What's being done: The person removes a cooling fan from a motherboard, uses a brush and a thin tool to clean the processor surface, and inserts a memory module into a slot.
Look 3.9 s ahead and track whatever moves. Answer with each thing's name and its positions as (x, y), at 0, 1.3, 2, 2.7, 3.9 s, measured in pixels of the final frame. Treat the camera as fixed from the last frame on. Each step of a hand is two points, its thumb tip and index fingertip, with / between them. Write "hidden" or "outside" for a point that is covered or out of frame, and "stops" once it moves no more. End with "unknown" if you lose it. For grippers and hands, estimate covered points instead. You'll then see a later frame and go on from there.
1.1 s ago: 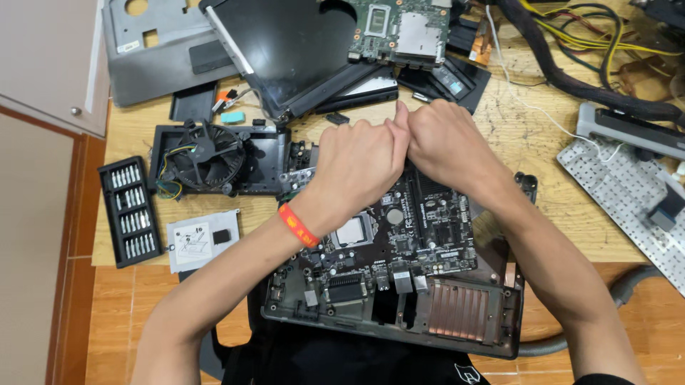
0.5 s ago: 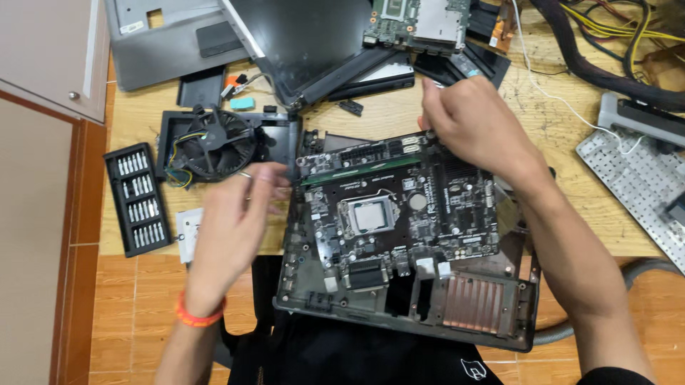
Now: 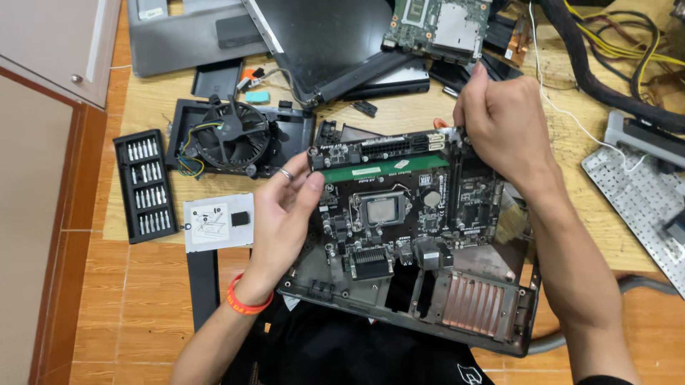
black desktop motherboard: (405, 201) (408, 214) (400, 199) (398, 201) (313, 192)
laptop bottom case with copper panel: (417, 246) (417, 246) (417, 246) (419, 250) (418, 227)
left hand: (324, 178)/(326, 154) (329, 182)/(337, 161) (319, 160)/(329, 149) (325, 161)/(327, 136) (182, 142)/(205, 130)
right hand: (471, 65)/(457, 112) (340, 191)/(394, 158) (505, 174)/(499, 137) (498, 203)/(503, 181) (498, 177)/(518, 167)

